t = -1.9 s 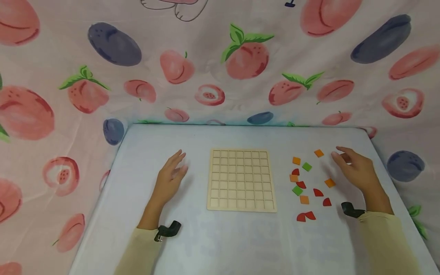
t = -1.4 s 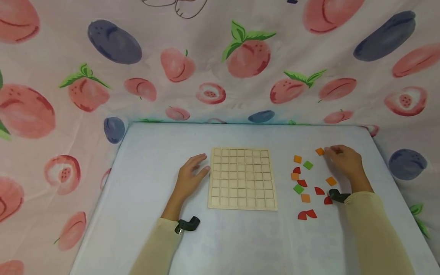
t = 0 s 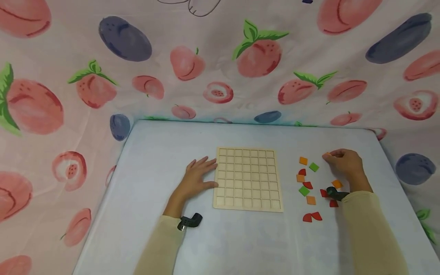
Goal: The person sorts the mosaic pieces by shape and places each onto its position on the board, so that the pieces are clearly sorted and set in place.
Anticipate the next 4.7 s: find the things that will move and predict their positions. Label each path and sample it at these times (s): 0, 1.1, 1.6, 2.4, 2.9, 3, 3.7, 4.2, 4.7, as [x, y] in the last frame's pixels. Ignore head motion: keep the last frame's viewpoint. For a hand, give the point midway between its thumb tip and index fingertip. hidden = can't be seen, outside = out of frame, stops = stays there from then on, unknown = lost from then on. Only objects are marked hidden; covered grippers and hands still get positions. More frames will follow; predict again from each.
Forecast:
orange square tile: [327, 156] [279, 156] [256, 157] [230, 161] [224, 164] [224, 164] [223, 165] stops
right hand: [328, 156] [280, 154] [259, 156] [233, 159] [227, 160] [226, 161] [225, 162] stops

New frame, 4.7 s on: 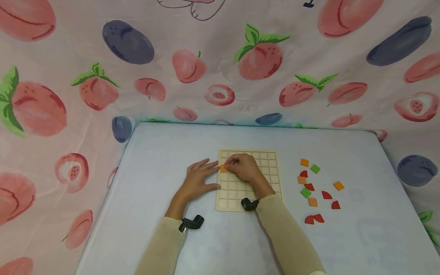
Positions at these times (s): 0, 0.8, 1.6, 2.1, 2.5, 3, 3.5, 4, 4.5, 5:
orange square tile: [305, 163] [305, 163] [305, 163] [305, 163] [305, 163] [306, 162] [306, 163] [306, 164] [304, 161] [285, 159]
right hand: [226, 166] [237, 166] [281, 160] [299, 159] [304, 161] [306, 162] [307, 164] [307, 163] [306, 158] [286, 157]

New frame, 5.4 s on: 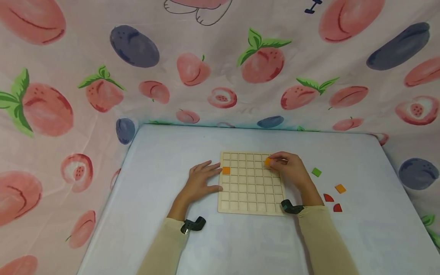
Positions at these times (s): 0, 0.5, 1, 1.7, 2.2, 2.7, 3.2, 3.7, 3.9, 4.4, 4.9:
orange square tile: [268, 162] [255, 165] [242, 170] [234, 170] stops
right hand: [270, 160] [258, 163] [244, 168] [237, 167] [236, 168] [236, 169] [236, 170] [237, 169] [237, 169] [239, 170] [259, 165]

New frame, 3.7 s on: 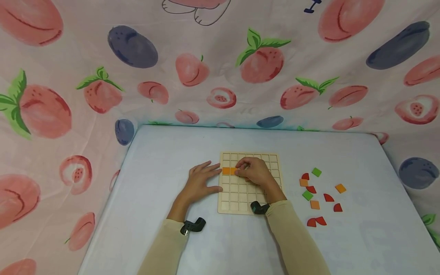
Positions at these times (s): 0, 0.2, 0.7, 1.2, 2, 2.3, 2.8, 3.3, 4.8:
green square tile: [316, 172] [316, 172] [316, 172] [316, 172] hidden hidden [316, 172] [316, 172] [286, 170]
right hand: [236, 170] [237, 170] [239, 170] [258, 165] [299, 167] [313, 169] [320, 171] [318, 174] [289, 170]

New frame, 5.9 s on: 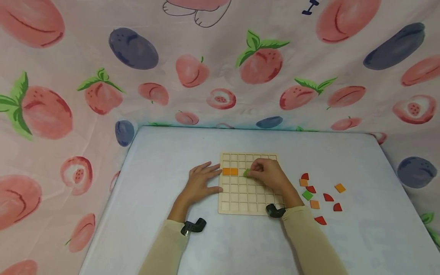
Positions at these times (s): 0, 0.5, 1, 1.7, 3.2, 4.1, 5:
right hand: [250, 172] [245, 166] [244, 166] [244, 169] [249, 168] [288, 170] [302, 182]

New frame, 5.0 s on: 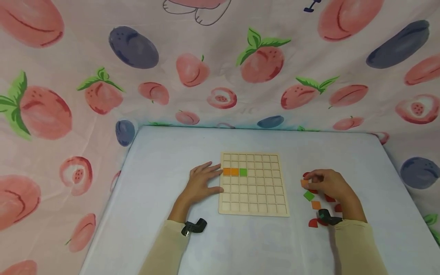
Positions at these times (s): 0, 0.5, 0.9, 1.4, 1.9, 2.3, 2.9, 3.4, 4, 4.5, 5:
light orange square tile: [305, 183] [306, 183] [307, 180] [298, 177] [280, 175] [271, 174] [258, 171] [252, 171] stops
right hand: [303, 182] [306, 183] [309, 180] [300, 176] [282, 173] [272, 172] [259, 169] [255, 169] stops

